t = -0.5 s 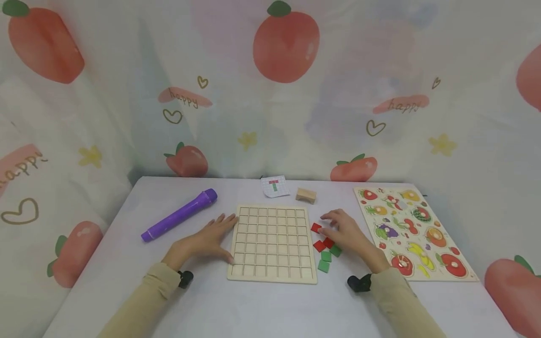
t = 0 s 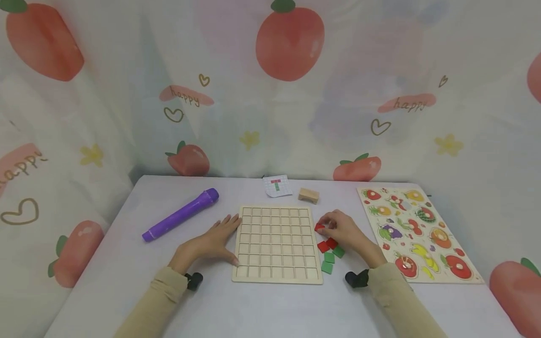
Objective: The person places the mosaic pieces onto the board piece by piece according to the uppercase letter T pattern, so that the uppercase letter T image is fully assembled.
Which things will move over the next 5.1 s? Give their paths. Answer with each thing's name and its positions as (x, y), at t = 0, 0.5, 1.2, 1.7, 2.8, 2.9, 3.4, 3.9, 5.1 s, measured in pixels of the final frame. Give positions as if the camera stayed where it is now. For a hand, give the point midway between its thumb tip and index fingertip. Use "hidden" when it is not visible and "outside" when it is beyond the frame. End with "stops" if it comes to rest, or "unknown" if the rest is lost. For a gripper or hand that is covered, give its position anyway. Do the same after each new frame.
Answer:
red square tile: (320, 227) (320, 228) (307, 222) (295, 216) (267, 219) stops
right hand: (328, 227) (328, 225) (316, 218) (307, 215) (277, 217) (276, 217) (276, 218) (279, 218) (315, 234)

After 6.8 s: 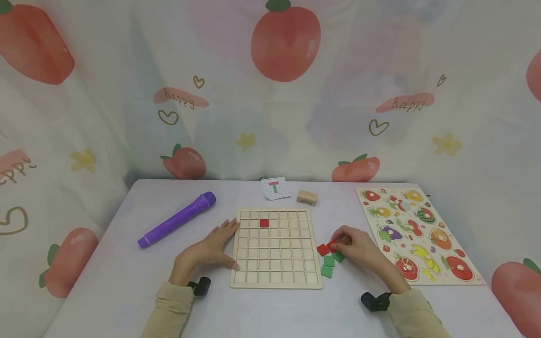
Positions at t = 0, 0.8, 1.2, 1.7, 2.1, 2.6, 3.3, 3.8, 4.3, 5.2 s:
red square tile: (332, 244) (319, 237) (306, 232) (294, 228) (285, 224) (275, 222) stops
right hand: (341, 242) (327, 232) (316, 229) (304, 225) (296, 222) (286, 220) (284, 220) (285, 221) (297, 224) (329, 239)

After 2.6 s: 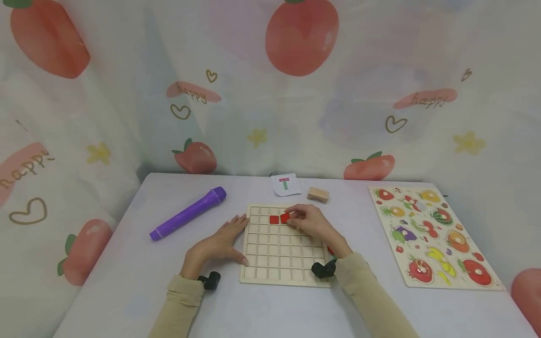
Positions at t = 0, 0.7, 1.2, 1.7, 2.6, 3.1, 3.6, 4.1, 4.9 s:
red square tile: (330, 251) (330, 251) (330, 251) (330, 251) (330, 251) (334, 249) (333, 247) (332, 244) (320, 229)
right hand: (296, 217) (295, 218) (296, 218) (308, 222) (341, 238) (345, 245) (344, 248) (342, 240) (330, 225)

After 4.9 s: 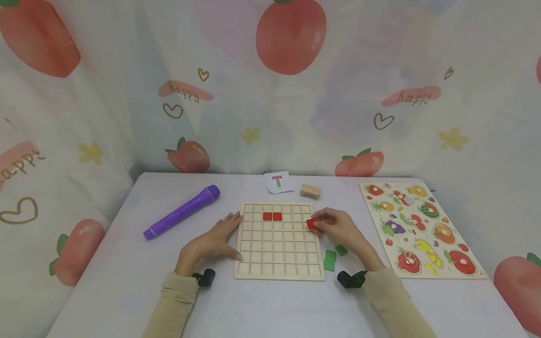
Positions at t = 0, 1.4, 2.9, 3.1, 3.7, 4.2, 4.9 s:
red square tile: (312, 224) (287, 215) stops
right hand: (322, 221) (298, 214) (316, 224) (322, 229) (338, 245) (337, 253) (338, 251)

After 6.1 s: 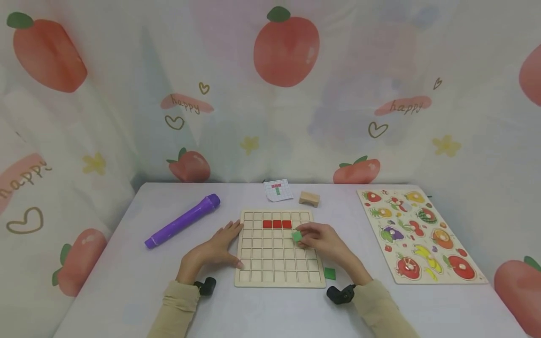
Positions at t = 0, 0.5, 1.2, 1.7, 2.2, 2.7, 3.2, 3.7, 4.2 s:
green square tile: (297, 236) (283, 231) (277, 232) stops
right hand: (309, 234) (295, 230) (289, 230) (288, 231) (297, 231) (313, 241) (330, 260) (338, 272) (336, 271)

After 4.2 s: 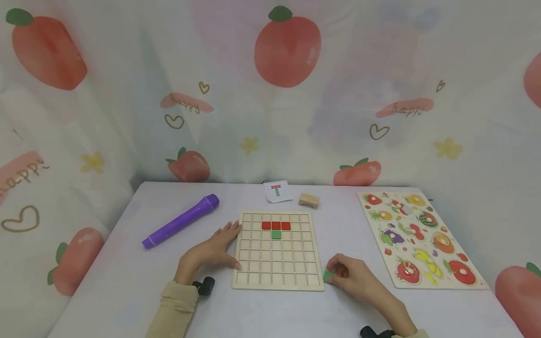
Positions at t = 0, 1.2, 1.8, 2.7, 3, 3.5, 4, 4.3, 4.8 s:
green square tile: (328, 276) (294, 244) (279, 244) stops
right hand: (335, 274) (305, 241) (291, 241) (288, 242) (293, 241) (319, 238) (338, 240) (348, 247) (351, 256)

